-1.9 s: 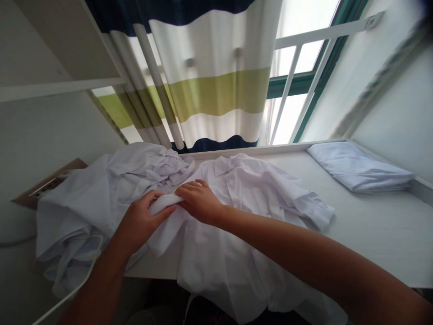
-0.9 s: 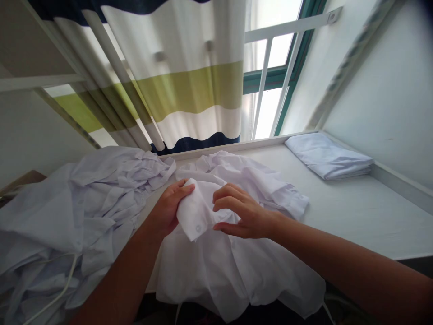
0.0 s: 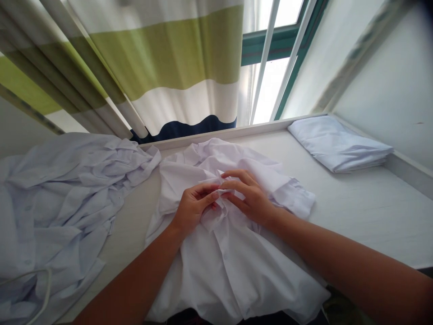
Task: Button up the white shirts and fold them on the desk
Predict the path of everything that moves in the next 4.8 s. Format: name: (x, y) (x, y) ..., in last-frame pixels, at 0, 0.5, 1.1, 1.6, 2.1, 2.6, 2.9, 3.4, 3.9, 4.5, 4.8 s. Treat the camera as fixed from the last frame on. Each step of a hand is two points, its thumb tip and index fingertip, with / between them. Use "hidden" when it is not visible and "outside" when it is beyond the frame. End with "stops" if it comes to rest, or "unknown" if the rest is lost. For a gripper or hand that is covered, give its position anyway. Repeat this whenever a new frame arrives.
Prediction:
left hand: (220, 193)/(220, 187) (213, 190)/(214, 191) (222, 198)/(220, 192) (222, 198)/(220, 191) (221, 197)/(219, 190) (223, 197)/(223, 195) (225, 200)/(223, 197) (224, 198)/(225, 200) (218, 193)/(216, 198) (223, 196)/(219, 199) (223, 195)/(222, 195)
right hand: (226, 193)/(219, 190) (233, 191)/(233, 191) (225, 201)/(218, 192) (225, 199)/(221, 194) (224, 198)/(223, 196) (226, 195)/(224, 196) (226, 195)/(222, 196) (226, 193)/(224, 194) (223, 202)/(220, 203) (225, 198)/(220, 202) (225, 197)/(224, 198)

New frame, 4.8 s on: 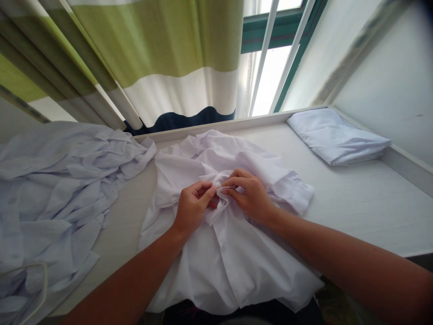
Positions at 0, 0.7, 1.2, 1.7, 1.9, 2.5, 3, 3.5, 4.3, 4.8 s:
left hand: (220, 187)/(220, 187) (222, 190)/(220, 190) (226, 195)/(221, 188) (226, 194)/(222, 192) (225, 192)/(222, 190) stops
right hand: (223, 189)/(221, 190) (224, 192)/(225, 194) (225, 191)/(226, 193) (223, 192)/(226, 190) (224, 192)/(219, 182) (222, 189)/(223, 190) stops

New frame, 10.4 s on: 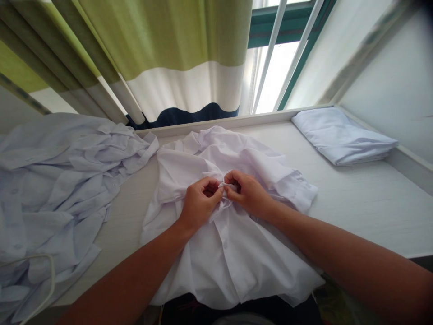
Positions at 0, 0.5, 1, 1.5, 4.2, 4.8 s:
white long-sleeved button-up shirt: (227, 222) (228, 223) (228, 225) (228, 226) (215, 220) (213, 198)
left hand: (227, 189)/(222, 190) (226, 186)/(225, 184) (225, 191)/(220, 191) (222, 186)/(226, 189) (129, 209)/(123, 211) (196, 156)/(194, 142)
right hand: (226, 189)/(228, 188) (227, 181)/(230, 184) (225, 186)/(227, 188) (227, 186)/(228, 186) (388, 163)/(398, 141) (222, 156)/(219, 140)

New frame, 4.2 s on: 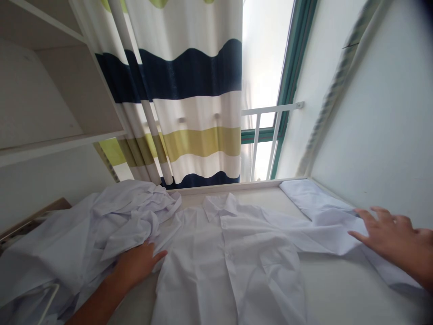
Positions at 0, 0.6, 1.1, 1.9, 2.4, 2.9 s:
white long-sleeved button-up shirt: (227, 266) (225, 252) (226, 249) (225, 250) (225, 252) (225, 254)
left hand: (164, 250)/(156, 253) (213, 211)/(211, 200) (205, 214)/(202, 202) (211, 209)/(207, 198) (175, 213)/(173, 217) (174, 209)/(169, 215)
right hand: (348, 226)/(349, 210) (231, 212)/(228, 200) (235, 212)/(230, 203) (228, 210)/(225, 196) (257, 203)/(259, 205) (258, 201)/(262, 200)

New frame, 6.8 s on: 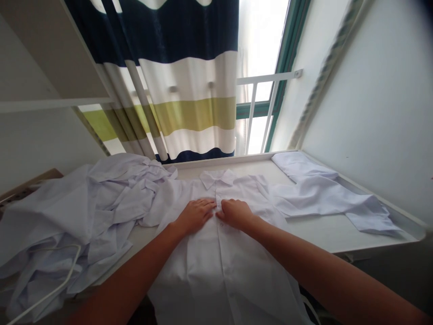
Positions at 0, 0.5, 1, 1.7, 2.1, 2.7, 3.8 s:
white long-sleeved button-up shirt: (221, 244) (221, 244) (221, 241) (220, 233) (223, 231) (223, 230) (219, 228)
left hand: (212, 212)/(218, 204) (212, 215)/(216, 207) (203, 206)/(209, 195) (171, 201)/(169, 188) (194, 193)/(192, 182) (191, 189)/(189, 181) unknown
right hand: (219, 212)/(224, 211) (216, 213)/(218, 210) (237, 201)/(232, 187) (269, 189)/(272, 178) (265, 189)/(263, 180) (273, 189)/(270, 181) outside

